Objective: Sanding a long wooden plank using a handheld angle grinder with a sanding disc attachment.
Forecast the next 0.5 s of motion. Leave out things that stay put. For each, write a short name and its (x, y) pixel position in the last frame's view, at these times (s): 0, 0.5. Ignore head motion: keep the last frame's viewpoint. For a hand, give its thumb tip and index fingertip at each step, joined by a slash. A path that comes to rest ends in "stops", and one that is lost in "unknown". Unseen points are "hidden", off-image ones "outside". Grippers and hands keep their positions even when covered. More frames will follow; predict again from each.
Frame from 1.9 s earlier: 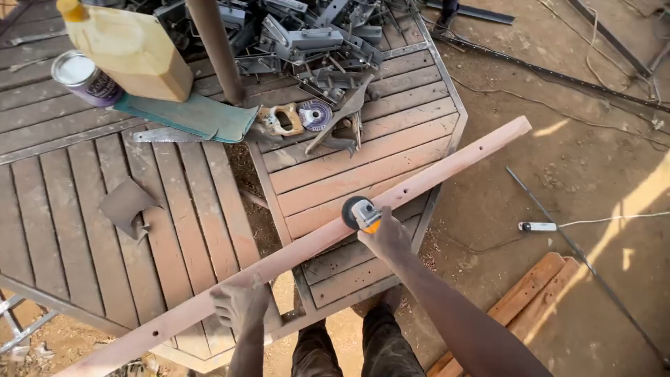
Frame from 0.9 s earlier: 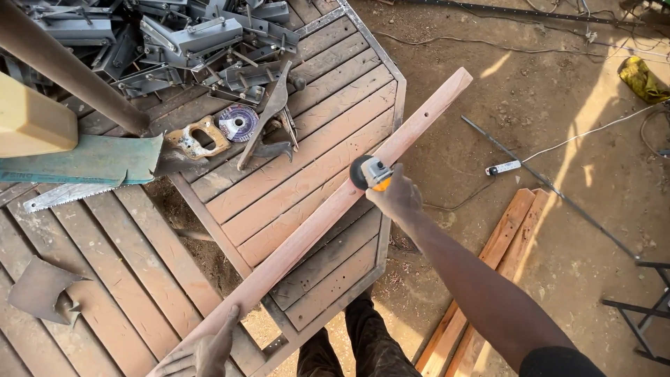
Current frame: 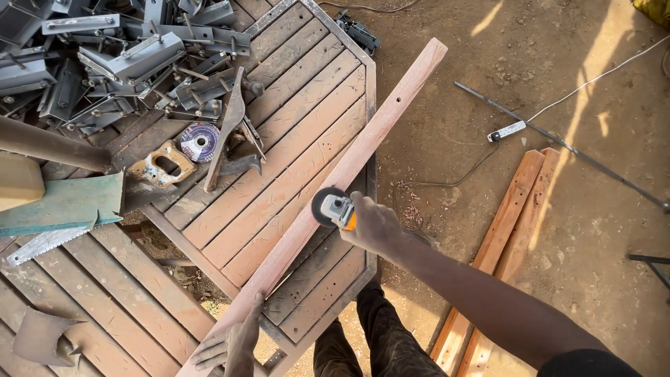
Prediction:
orange and grey angle grinder: (344, 214) (406, 139)
right hand: (345, 229)/(353, 203) (394, 152)/(417, 134)

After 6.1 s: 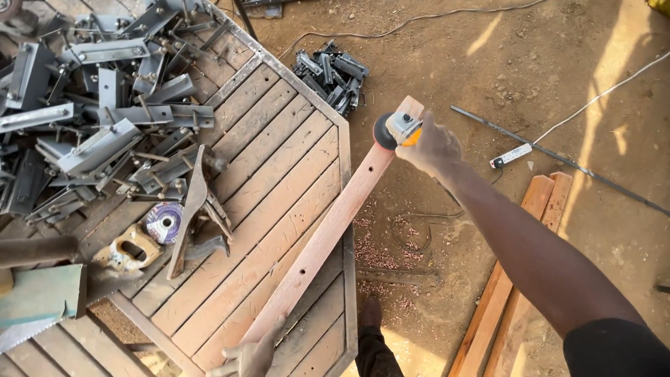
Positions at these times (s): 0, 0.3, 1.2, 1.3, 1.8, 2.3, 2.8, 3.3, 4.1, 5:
orange and grey angle grinder: (409, 132) (364, 212) (352, 245) (339, 258) (385, 189) (373, 193) (346, 222) (419, 118) (333, 247) (304, 311)
long wooden plank with drilled holes: (270, 319) (270, 317) (272, 315) (271, 315) (271, 317) (271, 316) (273, 316) (271, 319) (254, 342) outside
left hand: (284, 314)/(221, 355) (282, 320)/(219, 367) (277, 316)/(222, 358) (277, 315)/(222, 356) (272, 308)/(223, 349) (271, 312)/(223, 353) (270, 313)/(221, 354) (273, 311)/(227, 354) (259, 323)/(216, 352) outside
right hand: (397, 153)/(422, 124) (362, 229)/(374, 204) (354, 260)/(360, 235) (343, 274)/(348, 247) (376, 210)/(398, 178) (369, 210)/(386, 188) (348, 236)/(354, 212) (405, 139)/(436, 109) (326, 265)/(342, 236) (293, 333)/(322, 303)

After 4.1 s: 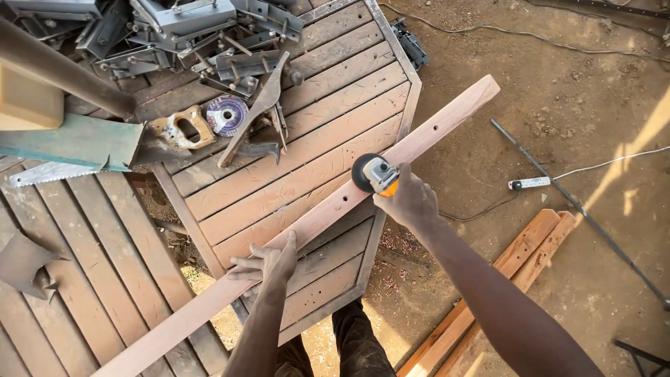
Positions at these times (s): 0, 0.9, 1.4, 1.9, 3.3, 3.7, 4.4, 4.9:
orange and grey angle grinder: (385, 180) (347, 225) (222, 316) (262, 278) (271, 276) (360, 217) (217, 318) (337, 243)
long wooden plank with drilled holes: (283, 246) (243, 277) (223, 297) (244, 282) (286, 244) (286, 246) (247, 276) (259, 266)
left hand: (295, 228)/(242, 245) (125, 368)/outside outside outside (204, 353)/(133, 342) (204, 349)/(136, 339) outside outside
right hand: (375, 194)/(396, 174) (331, 242)/(364, 224) (220, 329)/(230, 302) (255, 298)/(273, 268) (271, 296)/(282, 261) (343, 230)/(375, 219) (221, 333)/(228, 308) (322, 259)/(356, 244)

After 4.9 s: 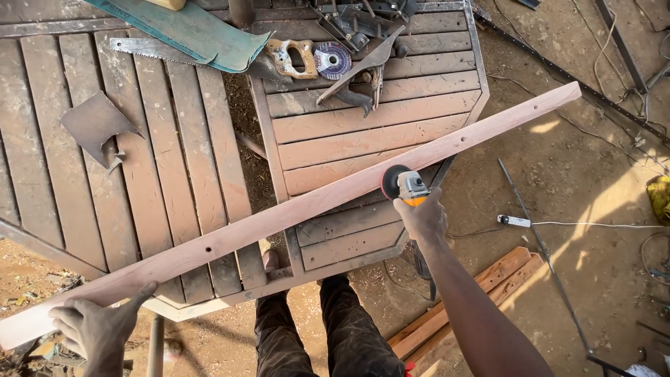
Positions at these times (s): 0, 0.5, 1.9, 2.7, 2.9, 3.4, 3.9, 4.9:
orange and grey angle grinder: (414, 192) (346, 213) (463, 157) (278, 235) (224, 253) (147, 284) (297, 229) (281, 227)
long wooden plank with drilled holes: (325, 199) (337, 195) (349, 187) (319, 203) (302, 210) (309, 206) (325, 196) (332, 182)
left hand: (153, 283)/(64, 303) (254, 231)/(172, 250) (255, 233)/(177, 249) (126, 295)/(49, 323) (73, 321)/outside (69, 317)/(34, 334) (59, 297)/(84, 298) (107, 274)/(112, 321)
right hand: (398, 201)/(428, 197) (339, 228)/(360, 205) (449, 169)/(474, 160) (271, 257)/(292, 226) (220, 275)/(236, 240) (148, 305)/(157, 270) (283, 250)/(312, 224) (268, 247)/(294, 223)

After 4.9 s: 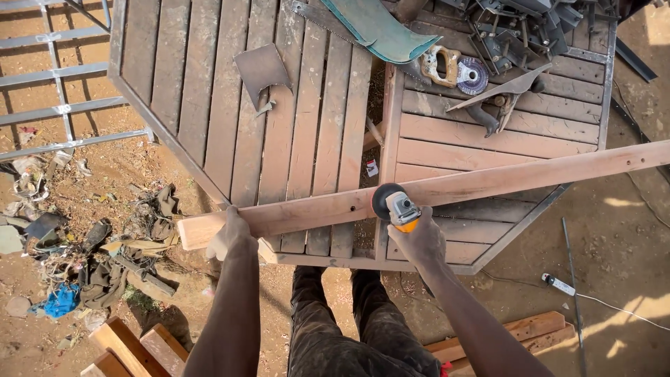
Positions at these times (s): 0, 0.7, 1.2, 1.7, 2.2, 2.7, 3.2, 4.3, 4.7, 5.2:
orange and grey angle grinder: (405, 214) (463, 205) (403, 212) (550, 190) (520, 193) (509, 190) (598, 174) (521, 204) (391, 201) (338, 212)
long wooden plank with drilled holes: (450, 188) (458, 186) (467, 182) (485, 179) (492, 179) (476, 180) (472, 181) (476, 187) (466, 186) (463, 186)
left hand: (235, 203)/(222, 245) (223, 218)/(184, 238) (273, 212)/(242, 222) (376, 205)/(307, 198) (395, 198)/(356, 203) (378, 201)/(302, 199) (373, 212)/(333, 207) (332, 220)/(312, 201) (260, 225)/(238, 211) (233, 214)/(233, 216)
right hand: (391, 228)/(415, 214) (446, 214)/(476, 212) (390, 226)/(417, 207) (534, 193)/(559, 201) (509, 202)/(534, 195) (498, 200)/(524, 187) (583, 176)/(607, 181) (503, 201)/(541, 193) (386, 219)/(403, 198) (336, 230)/(349, 209)

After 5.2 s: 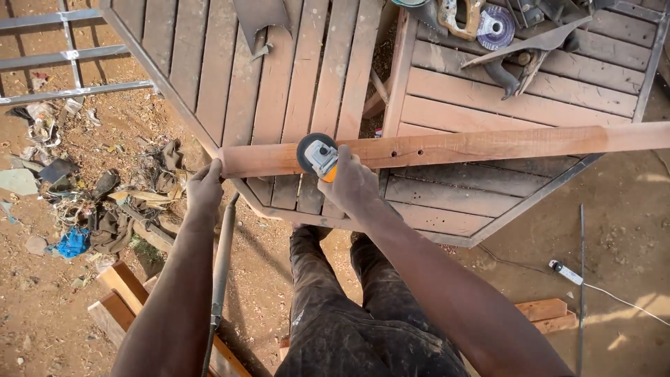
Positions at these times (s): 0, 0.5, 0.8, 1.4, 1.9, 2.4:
orange and grey angle grinder: (326, 163) (526, 154) (559, 161) (356, 153) (246, 159) (282, 157)
long wooden plank with drilled holes: (466, 147) (482, 145) (460, 148) (432, 150) (413, 150) (401, 150)
left hand: (219, 159)/(220, 163) (249, 169)/(233, 164) (251, 167)/(236, 165) (216, 162)/(223, 169) (150, 168)/(216, 165) (154, 153)/(221, 159)
right hand: (322, 181)/(338, 161) (508, 157)/(546, 154) (538, 159)/(580, 165) (345, 173)/(373, 149) (242, 178)/(261, 152) (273, 177)/(300, 151)

